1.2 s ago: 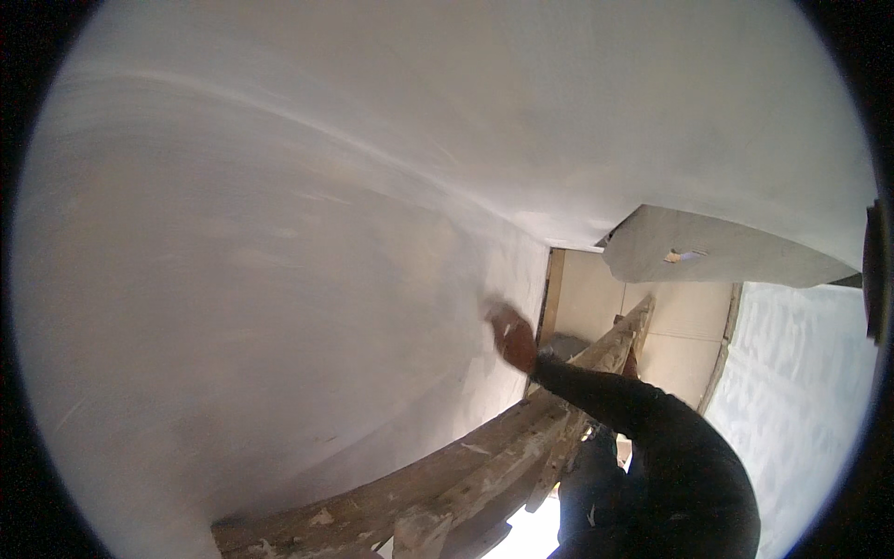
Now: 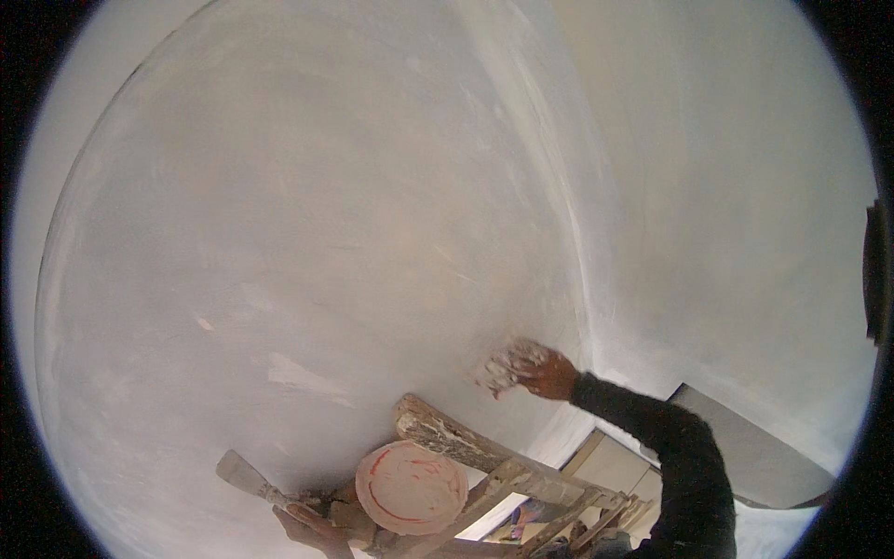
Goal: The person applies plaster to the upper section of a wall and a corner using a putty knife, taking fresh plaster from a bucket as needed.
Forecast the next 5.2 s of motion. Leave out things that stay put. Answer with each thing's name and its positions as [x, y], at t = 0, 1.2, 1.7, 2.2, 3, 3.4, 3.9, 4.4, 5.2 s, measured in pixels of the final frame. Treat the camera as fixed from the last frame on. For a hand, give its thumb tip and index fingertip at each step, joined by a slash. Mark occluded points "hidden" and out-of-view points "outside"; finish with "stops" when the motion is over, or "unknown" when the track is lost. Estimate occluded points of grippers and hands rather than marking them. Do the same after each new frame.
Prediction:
wide flat plaster scraper: [497, 369] [508, 422] [569, 422] [579, 377] [572, 397] [542, 426] [528, 441] [480, 438] [466, 416]
narrow putty knife with handle: [263, 488] [232, 499] hidden hidden [301, 452] [314, 486] [450, 467] [394, 463] [390, 464]
round red plaster bucket: [411, 486] [411, 486] [411, 486] [411, 486] [411, 486] [411, 486] [411, 486] [411, 486] [432, 452]
left hand: [294, 503]/[284, 500] [267, 520]/[268, 508] unknown
right hand: [524, 384]/[508, 373] [527, 434]/[517, 424] [563, 427]/[563, 415] [583, 390]/[582, 377] [581, 423]/[581, 398] [561, 437]/[557, 423] [546, 450]/[544, 426] [497, 444]/[478, 422] [472, 441]/[467, 404]

